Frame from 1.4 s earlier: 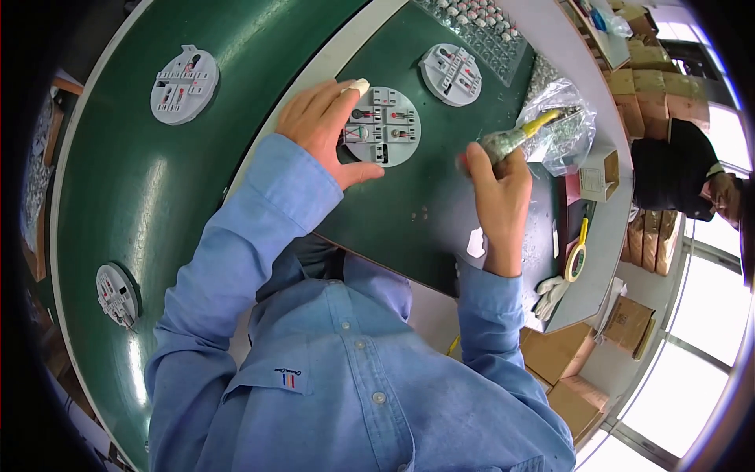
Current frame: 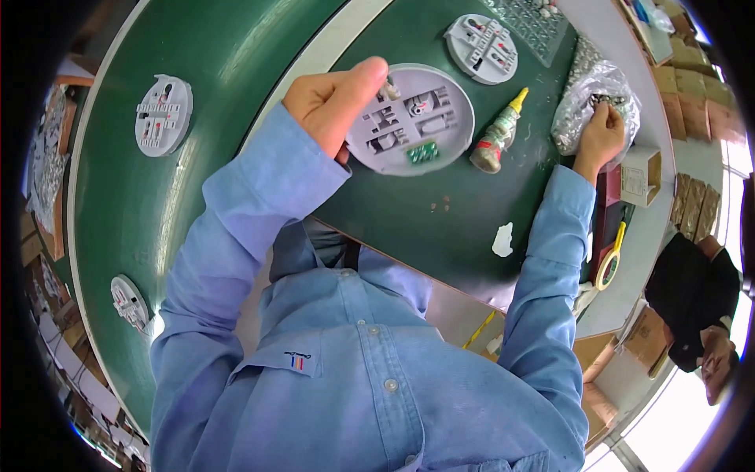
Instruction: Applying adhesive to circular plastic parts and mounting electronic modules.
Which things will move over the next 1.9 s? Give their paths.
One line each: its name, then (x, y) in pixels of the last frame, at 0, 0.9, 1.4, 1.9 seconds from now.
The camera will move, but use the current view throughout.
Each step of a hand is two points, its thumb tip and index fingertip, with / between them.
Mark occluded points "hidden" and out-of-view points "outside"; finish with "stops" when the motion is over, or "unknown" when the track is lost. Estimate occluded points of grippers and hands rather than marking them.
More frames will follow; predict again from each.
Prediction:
round gray plastic socket plate: (409, 119) (413, 112) (419, 106) (390, 115)
left hand: (396, 81)/(388, 119) (392, 43)/(388, 111) (406, 40)/(405, 94) (374, 91)/(384, 69)

